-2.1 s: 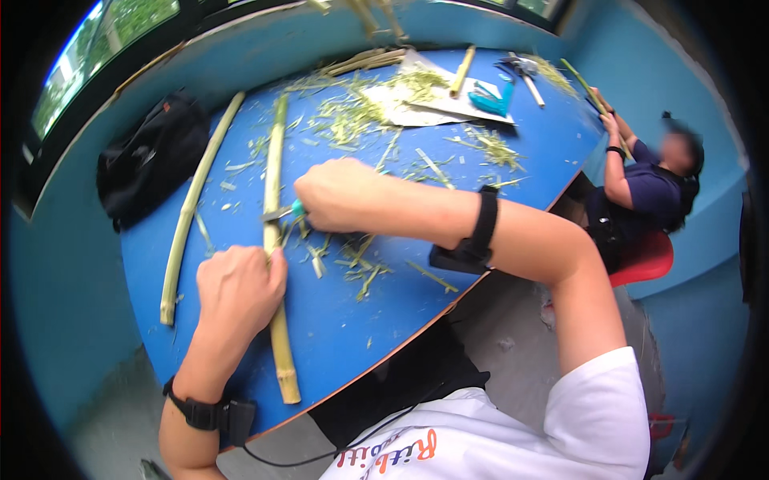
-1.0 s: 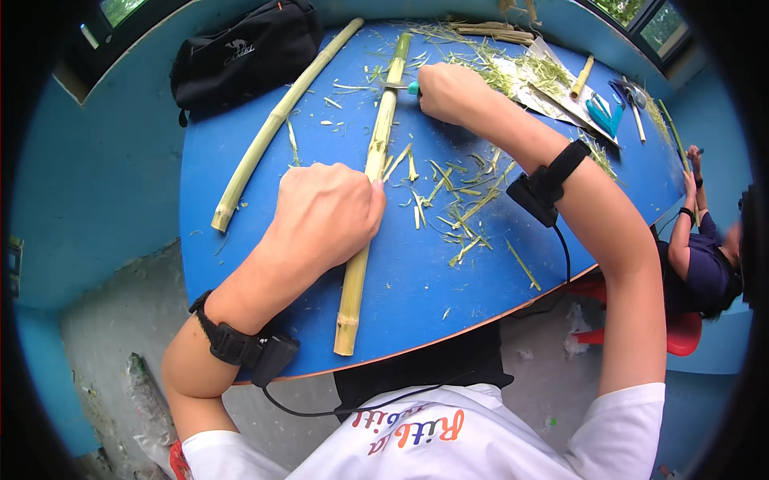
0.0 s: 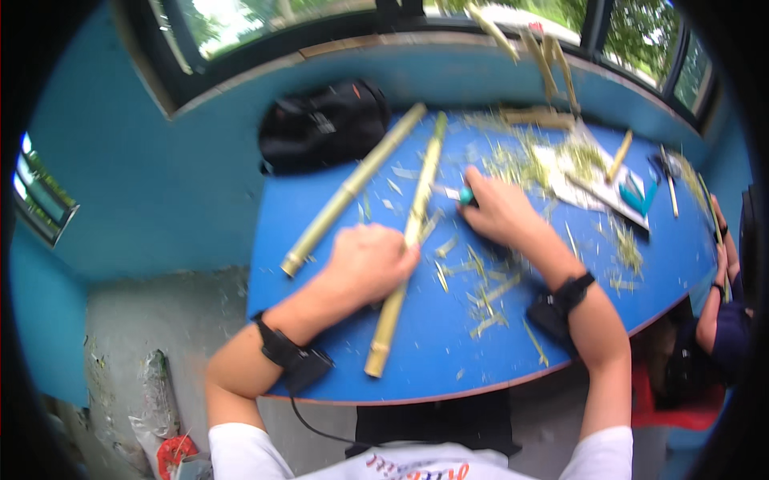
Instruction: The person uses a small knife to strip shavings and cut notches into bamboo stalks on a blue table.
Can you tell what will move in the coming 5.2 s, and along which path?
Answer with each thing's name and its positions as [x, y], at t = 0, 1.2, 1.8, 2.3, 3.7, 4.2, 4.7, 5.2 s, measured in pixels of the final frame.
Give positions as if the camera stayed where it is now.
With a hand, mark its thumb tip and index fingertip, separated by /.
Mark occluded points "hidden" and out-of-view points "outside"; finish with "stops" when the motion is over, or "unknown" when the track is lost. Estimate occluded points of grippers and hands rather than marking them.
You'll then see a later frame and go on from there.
small knife with teal handle: [460, 194] [436, 215] [438, 197] [432, 212] [425, 207] [437, 193] [414, 210] [430, 209]
partly shaved straight bamboo stalk: [412, 234] [410, 228] [410, 231] [411, 229] [399, 231] [403, 233] [393, 237] [395, 237]
left hand: [420, 249]/[390, 261] [415, 246]/[390, 259] [415, 251]/[387, 262] [415, 250]/[390, 263] [398, 255]/[374, 266] [400, 258]/[378, 268] [393, 260]/[373, 269] [394, 261]/[374, 271]
right hand: [466, 209]/[475, 189] [445, 221]/[451, 214] [439, 203]/[451, 199] [432, 218]/[443, 215] [424, 211]/[434, 209] [437, 199]/[450, 197] [418, 220]/[432, 216] [435, 212]/[450, 208]

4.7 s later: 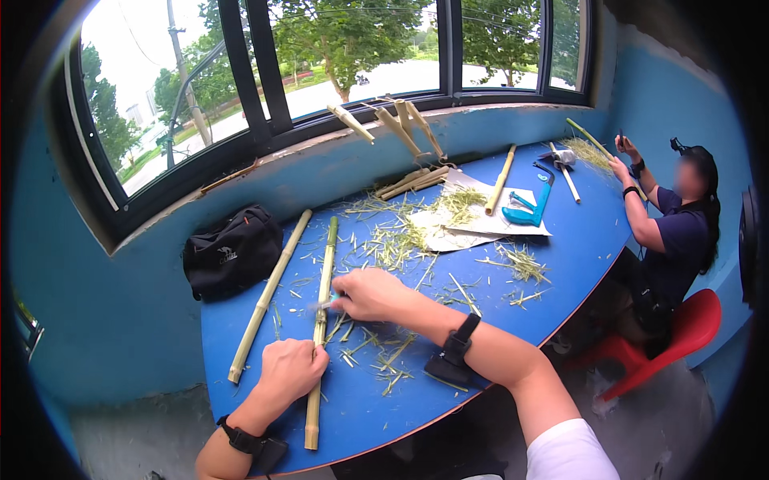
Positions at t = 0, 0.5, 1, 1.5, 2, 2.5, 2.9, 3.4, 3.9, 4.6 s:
small knife with teal handle: [332, 301] [344, 296] [340, 307] [360, 259] [359, 279] [364, 251] [368, 224] [367, 227] [366, 270] [372, 232]
partly shaved straight bamboo stalk: [320, 330] [320, 330] [321, 331] [342, 335] [339, 335] [353, 333] [353, 329] [353, 328] [347, 326] [346, 326]
left hand: [325, 349]/[312, 361] [325, 350]/[313, 362] [327, 349]/[314, 363] [350, 351]/[331, 367] [345, 347]/[325, 361] [361, 346]/[341, 360] [360, 342]/[342, 356] [361, 338]/[343, 352] [354, 332]/[337, 348] [349, 329]/[327, 350]
right hand: [337, 309]/[349, 301] [349, 298]/[362, 289] [344, 309]/[356, 304] [364, 262]/[377, 256] [363, 280]/[379, 274] [368, 245]/[385, 240] [368, 227]/[386, 222] [369, 229]/[385, 224] [371, 271]/[386, 263] [370, 240]/[389, 235]

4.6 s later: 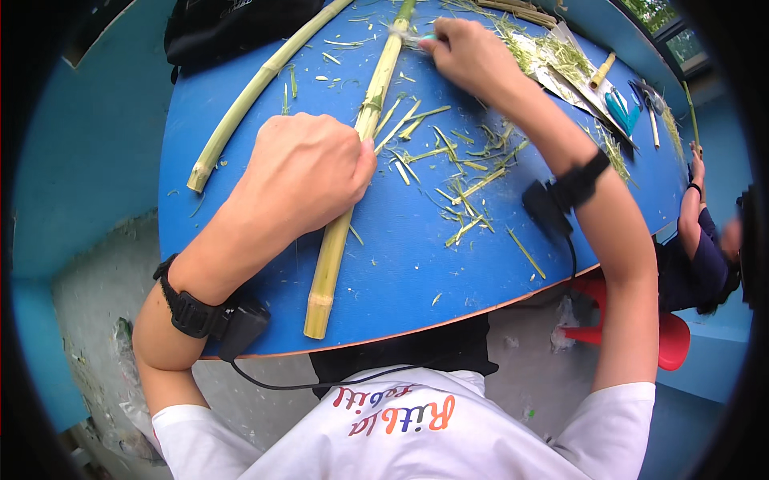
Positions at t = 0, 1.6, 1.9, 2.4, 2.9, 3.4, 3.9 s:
small knife with teal handle: [422, 40] [414, 37] [413, 23] [398, 74] [385, 94] [393, 95] [384, 96]
partly shaved straight bamboo stalk: [364, 134] [362, 135] [361, 136] [361, 138] [343, 136] [350, 138] [333, 138]
left hand: [368, 140]/[327, 162] [368, 148]/[327, 168] [371, 147]/[330, 168] [372, 142]/[333, 162] [350, 134]/[316, 159] [358, 135]/[319, 162] [336, 130]/[303, 158]
right hand: [418, 46]/[440, 50] [418, 39]/[438, 42] [418, 25]/[439, 29] [406, 79]/[430, 77] [392, 98]/[421, 98] [399, 100]/[430, 113] [391, 98]/[422, 112]

